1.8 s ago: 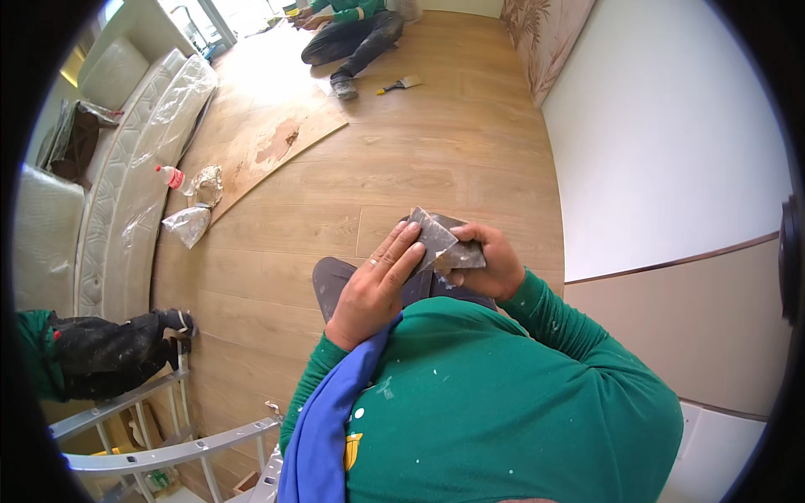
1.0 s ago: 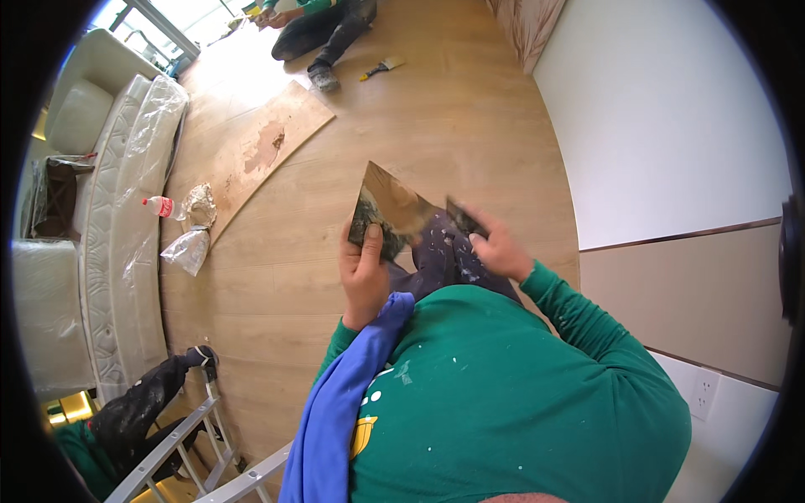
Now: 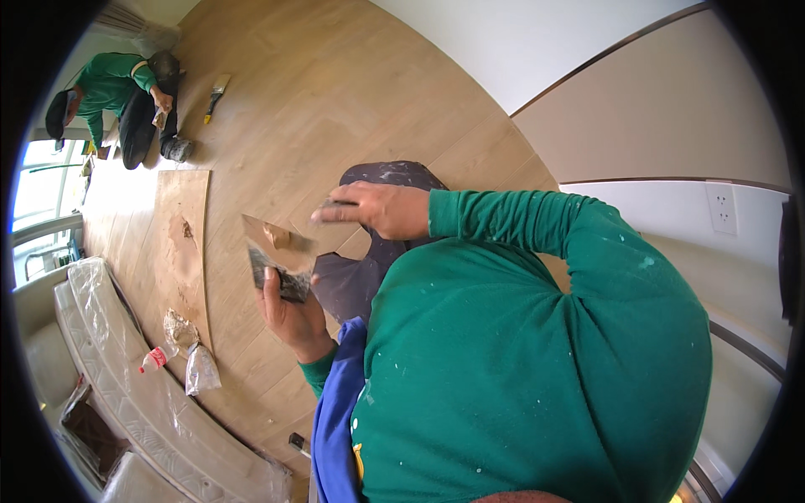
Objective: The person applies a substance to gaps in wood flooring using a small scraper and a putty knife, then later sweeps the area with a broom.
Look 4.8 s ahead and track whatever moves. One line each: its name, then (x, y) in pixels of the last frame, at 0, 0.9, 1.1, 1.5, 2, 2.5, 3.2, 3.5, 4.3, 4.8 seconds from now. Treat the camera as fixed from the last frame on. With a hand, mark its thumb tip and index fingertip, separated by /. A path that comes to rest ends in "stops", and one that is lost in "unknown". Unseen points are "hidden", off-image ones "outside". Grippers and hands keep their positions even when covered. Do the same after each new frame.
metal scraper blade smeared with tan putty: (279, 257) (343, 216) (363, 206) (409, 160) (331, 139) (270, 262) (268, 266) (268, 274) (270, 280) (261, 295)
small dark metal scraper blade: (335, 206) (442, 161) (399, 183) (508, 171) (522, 164) (536, 164) (529, 166) (525, 163) (514, 146) (505, 145)
left hand: (267, 273)/(268, 254) (330, 234)/(328, 208) (338, 218)/(349, 193) (389, 157)/(394, 134) (328, 153)/(326, 133) (259, 272)/(261, 261) (261, 275)/(257, 264) (258, 283)/(257, 272) (261, 292)/(253, 280) (256, 305)/(240, 290)
right hand: (363, 216)/(314, 216) (457, 182)/(427, 148) (439, 206)/(399, 191) (538, 192)/(500, 173) (543, 178)/(525, 160) (540, 172)/(539, 168) (531, 171)/(529, 167) (528, 168)/(527, 165) (519, 154)/(519, 151) (511, 151)/(511, 148)

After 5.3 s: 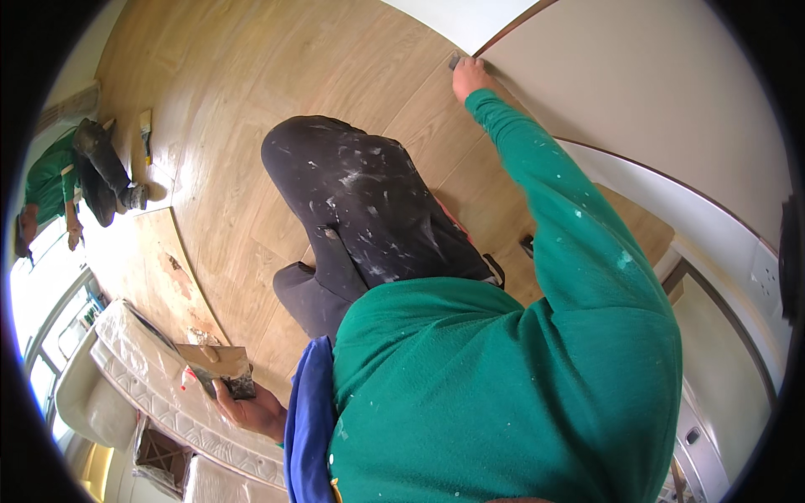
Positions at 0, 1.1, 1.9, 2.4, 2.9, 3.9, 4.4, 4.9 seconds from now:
metal scraper blade smeared with tan putty: (218, 370) (219, 380) (285, 185) (256, 224) (225, 300) (228, 336) (234, 331) (236, 335)
small dark metal scraper blade: (455, 63) (435, 79) (370, 176) (350, 205) (453, 98) (453, 81) (450, 69) (448, 91)
left hand: (213, 388)/(205, 369) (214, 398)/(205, 381) (253, 208)/(261, 169) (231, 240)/(231, 200) (211, 323)/(206, 306) (217, 354)/(208, 338) stops
right hand: (462, 73)/(466, 67) (442, 82)/(444, 80) (381, 174)/(342, 152) (397, 204)/(336, 222) (472, 102)/(447, 90) (469, 79)/(453, 70) (471, 72)/(452, 61) (463, 95)/(444, 85)

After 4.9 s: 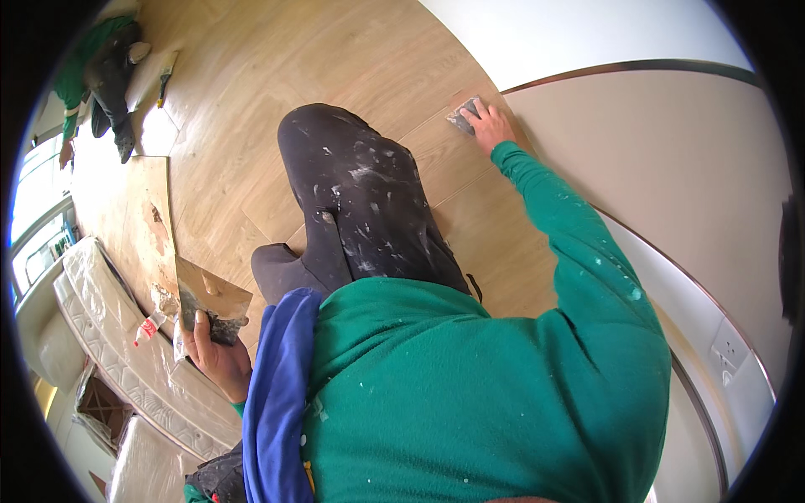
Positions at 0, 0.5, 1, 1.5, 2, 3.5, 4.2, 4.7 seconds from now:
metal scraper blade smeared with tan putty: (211, 302) (213, 304) (215, 312) (215, 311) (212, 301) (207, 300) (238, 259) (245, 343)
small dark metal scraper blade: (465, 116) (467, 99) (434, 110) (438, 111) (516, 134) (504, 155) (305, 275) (301, 299)
left hand: (195, 318)/(186, 298) (198, 319)/(187, 298) (202, 331)/(194, 310) (202, 325)/(195, 304) (195, 313)/(193, 298) (196, 314)/(193, 298) (219, 279)/(223, 232) (238, 350)/(220, 362)
right hand: (479, 124)/(464, 110) (474, 108)/(471, 98) (441, 118)/(446, 113) (450, 117)/(455, 109) (516, 138)/(516, 131) (515, 165)/(513, 155) (321, 256)/(259, 262) (311, 288)/(285, 293)

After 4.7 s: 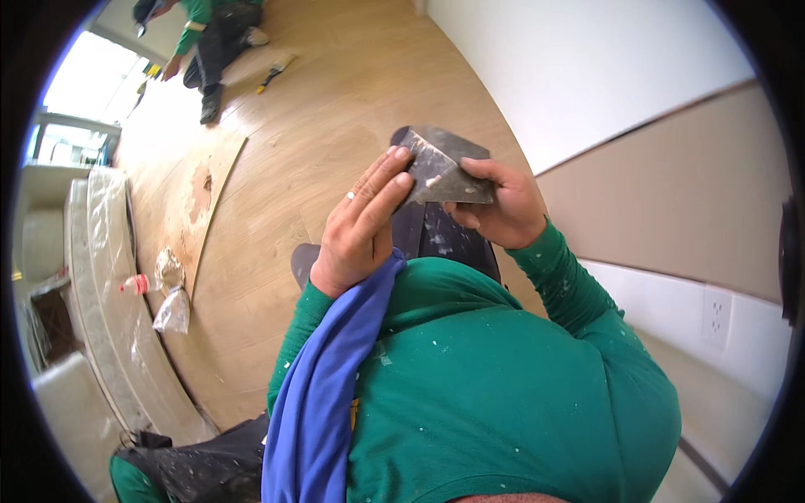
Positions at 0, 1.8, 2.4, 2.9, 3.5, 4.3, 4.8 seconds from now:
metal scraper blade smeared with tan putty: (421, 169) (301, 201) (293, 210) (286, 218) (288, 210) (284, 214) (314, 203)
small dark metal scraper blade: (460, 169) (540, 221) (531, 231) (514, 240) (507, 252) (526, 233) (496, 247)
left hand: (381, 196)/(397, 168) (294, 209)/(287, 197) (287, 222)/(275, 210) (272, 222)/(274, 217) (278, 217)/(270, 213) (273, 222)/(267, 214) (295, 208)/(295, 195)
right hand: (477, 157)/(449, 164) (546, 227)/(543, 221) (535, 237)/(534, 229) (524, 249)/(521, 236) (512, 257)/(510, 247) (524, 239)/(524, 234) (499, 250)/(498, 247)

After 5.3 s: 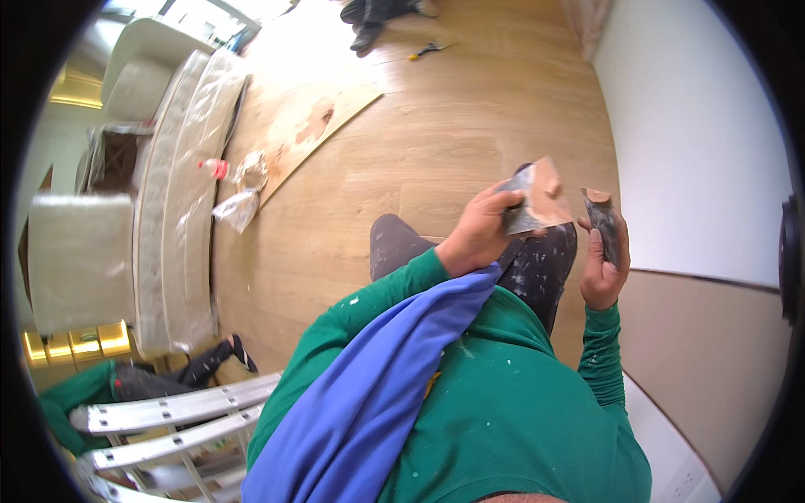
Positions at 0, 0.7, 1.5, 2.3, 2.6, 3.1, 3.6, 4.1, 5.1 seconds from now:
metal scraper blade smeared with tan putty: (533, 199) (541, 206) (398, 211) (384, 220) (387, 222) (393, 221) (386, 223) (371, 221) (553, 193)
small dark metal scraper blade: (601, 224) (600, 235) (572, 247) (551, 250) (542, 252) (543, 245) (587, 240) (588, 239) (583, 209)
left hand: (519, 191)/(533, 182) (493, 214)/(524, 194) (394, 224)/(387, 209) (384, 232)/(376, 212) (386, 235)/(378, 215) (388, 236)/(381, 216) (382, 234)/(376, 218) (371, 233)/(360, 215) (541, 188)/(549, 184)
right hand: (600, 232)/(602, 207) (621, 236)/(599, 222) (578, 253)/(577, 246) (560, 259)/(559, 252) (550, 258)/(549, 253) (537, 254)/(537, 249) (586, 244)/(586, 245) (584, 243)/(584, 246) (587, 235)/(590, 205)

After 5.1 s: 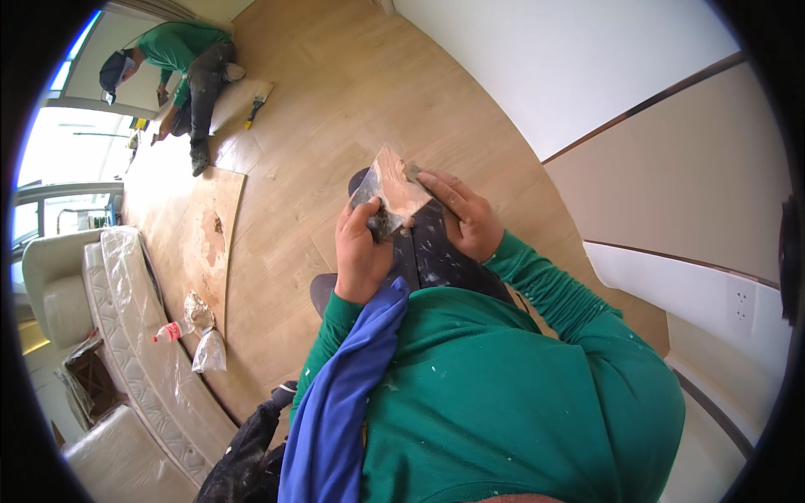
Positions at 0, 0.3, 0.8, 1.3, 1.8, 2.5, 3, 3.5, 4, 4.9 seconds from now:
metal scraper blade smeared with tan putty: (387, 192) (455, 204) (319, 223) (306, 245) (300, 252) (301, 257) (310, 254) (385, 210) (393, 252) (338, 280)
small dark metal scraper blade: (425, 184) (486, 208) (553, 214) (511, 234) (504, 250) (529, 215) (514, 219) (437, 211) (437, 231) (378, 261)
left hand: (371, 199)/(379, 186) (413, 222)/(432, 195) (324, 239)/(308, 224) (311, 264)/(296, 251) (305, 270)/(290, 252) (305, 275)/(291, 260) (314, 266)/(311, 254) (363, 217)/(377, 201) (368, 282)/(378, 258) (332, 310)/(322, 290)
right hand: (450, 202)/(426, 177) (491, 198)/(470, 191) (554, 217)/(552, 218) (518, 240)/(516, 235) (511, 254)/(510, 245) (528, 224)/(529, 223) (514, 228)/(514, 230) (446, 212)/(423, 190) (439, 219)/(418, 227) (370, 246)/(357, 256)

